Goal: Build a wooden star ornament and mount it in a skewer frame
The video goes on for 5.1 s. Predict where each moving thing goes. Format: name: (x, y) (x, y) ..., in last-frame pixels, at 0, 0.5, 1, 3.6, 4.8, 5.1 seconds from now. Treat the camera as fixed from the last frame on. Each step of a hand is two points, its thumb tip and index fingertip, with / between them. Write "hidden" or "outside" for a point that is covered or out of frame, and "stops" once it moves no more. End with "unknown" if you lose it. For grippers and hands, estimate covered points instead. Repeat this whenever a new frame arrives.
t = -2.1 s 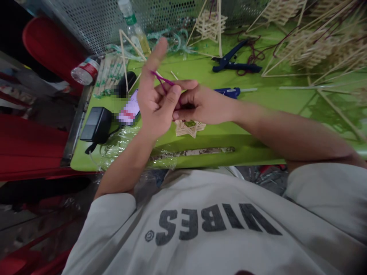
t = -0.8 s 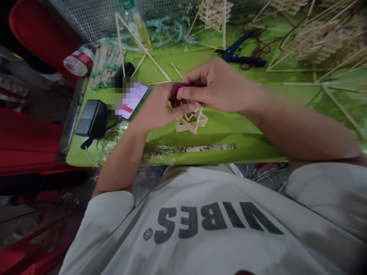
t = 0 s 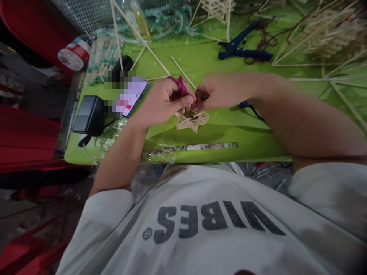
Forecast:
small wooden stick star ornament: (192, 119) (191, 116) (193, 114) (196, 106) (193, 117) (192, 107)
purple string: (183, 89) (176, 79) (185, 104) (187, 97) (185, 108) (184, 101)
blue hot glue gun: (244, 105) hidden hidden (240, 98) (272, 63) (270, 51)
left hand: (203, 101)/(191, 104) (193, 77)/(184, 83) unknown
right hand: (197, 108)/(208, 109) (198, 106)/(208, 111) (201, 107)/(207, 111) (235, 108)/(259, 105) (262, 80)/(260, 85) (259, 65)/(255, 71)

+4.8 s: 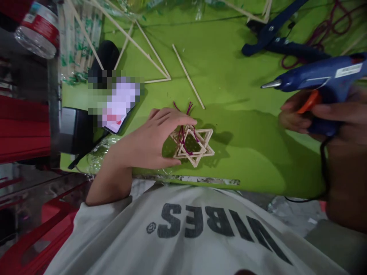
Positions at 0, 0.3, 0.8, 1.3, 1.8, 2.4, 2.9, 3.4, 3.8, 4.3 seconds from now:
small wooden stick star ornament: (193, 145) (193, 134) (193, 132) (192, 132) (192, 132) (193, 133) (195, 134) (197, 136) stops
purple string: (184, 133) (183, 125) (185, 123) (185, 124) (185, 124) (185, 124) (184, 130) (185, 133) stops
blue hot glue gun: (324, 81) (332, 73) (334, 89) (310, 100) (288, 117) (309, 128) (276, 144) (275, 153) (275, 154) hidden
left hand: (184, 161)/(196, 126) (185, 156)/(193, 115) (187, 147)/(193, 112) (157, 119)/(157, 110) (135, 49)/(125, 41) (191, 143)/(191, 124) (189, 148)/(192, 119) (192, 146)/(195, 124) (191, 142)/(197, 124) (192, 145)/(197, 123)
right hand: (297, 107)/(291, 108) (302, 103)/(292, 103) (283, 124)/(285, 117) (263, 130)/(267, 125) (252, 138)/(259, 136) (267, 144)/(268, 142) (247, 156)/(243, 155) (252, 160)/(254, 160) (250, 160)/(248, 162) unknown

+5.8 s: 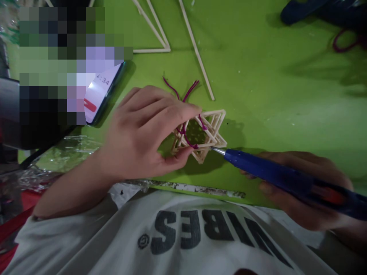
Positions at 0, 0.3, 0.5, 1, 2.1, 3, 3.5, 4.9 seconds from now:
blue hot glue gun: (292, 180) (292, 181) (292, 181) (290, 184) stops
left hand: (188, 140)/(205, 114) (188, 138)/(201, 121) (192, 141)/(206, 119) (186, 134)/(205, 116) (188, 135)/(216, 105) (184, 133)/(200, 114) (187, 134)/(201, 113) (191, 137)/(198, 111)

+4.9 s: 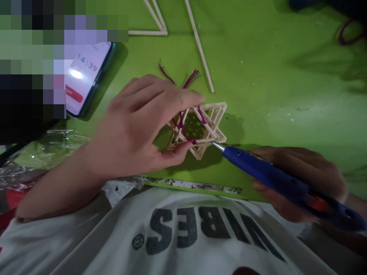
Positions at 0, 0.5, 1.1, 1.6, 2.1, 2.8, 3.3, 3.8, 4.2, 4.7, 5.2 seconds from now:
blue hot glue gun: (288, 182) (295, 169) (305, 151) (299, 149) (296, 150) (297, 149) (296, 150) (296, 152) (303, 153) (316, 148) (312, 147)
left hand: (189, 132)/(197, 102) (189, 134)/(200, 103) (185, 130)/(199, 108) (183, 130)/(211, 104) (187, 131)/(208, 104) (186, 131)/(213, 99) (182, 130)/(204, 105) (185, 132)/(207, 105) (182, 131)/(203, 106) stops

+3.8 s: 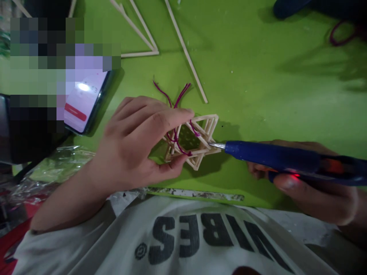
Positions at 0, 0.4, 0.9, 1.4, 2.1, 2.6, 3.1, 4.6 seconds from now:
small wooden stick star ornament: (194, 141) (193, 141) (191, 141) (192, 141) (192, 140) (188, 139) (191, 135) (198, 130)
blue hot glue gun: (294, 160) (300, 160) (313, 156) (310, 155) (307, 152) (311, 153) (320, 156) hidden
left hand: (181, 144)/(198, 119) (178, 143)/(195, 120) (184, 146)/(197, 122) (182, 148)/(196, 121) (175, 141)/(195, 114) (157, 135)/(188, 96) (161, 137)/(181, 104) (197, 174)/(179, 101)
right hand: (260, 184)/(258, 168) (271, 179)/(263, 166) (278, 175)/(270, 171) (278, 174)/(267, 169) (275, 172)/(266, 166) (274, 169)/(263, 162) (278, 173)/(270, 165) unknown

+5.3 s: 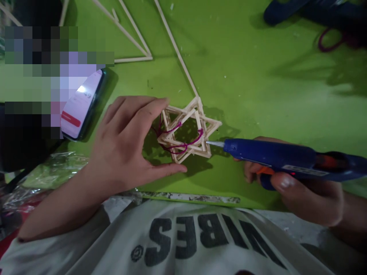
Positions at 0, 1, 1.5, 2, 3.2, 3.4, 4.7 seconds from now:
blue hot glue gun: (290, 159) (286, 157) (287, 156) (288, 156) (285, 155) (284, 154) (358, 157)
left hand: (187, 177)/(174, 100) (188, 181)/(174, 100) (190, 181)/(175, 99) (189, 180)/(175, 99) (188, 169)/(171, 99) (186, 167)/(172, 100) (187, 166)/(171, 101)
right hand: (259, 178)/(252, 180) (258, 176)/(252, 178) (257, 175)/(256, 176) (257, 173)/(257, 173) (255, 171)/(255, 170) (254, 171)/(255, 171) (303, 176)/(285, 174)

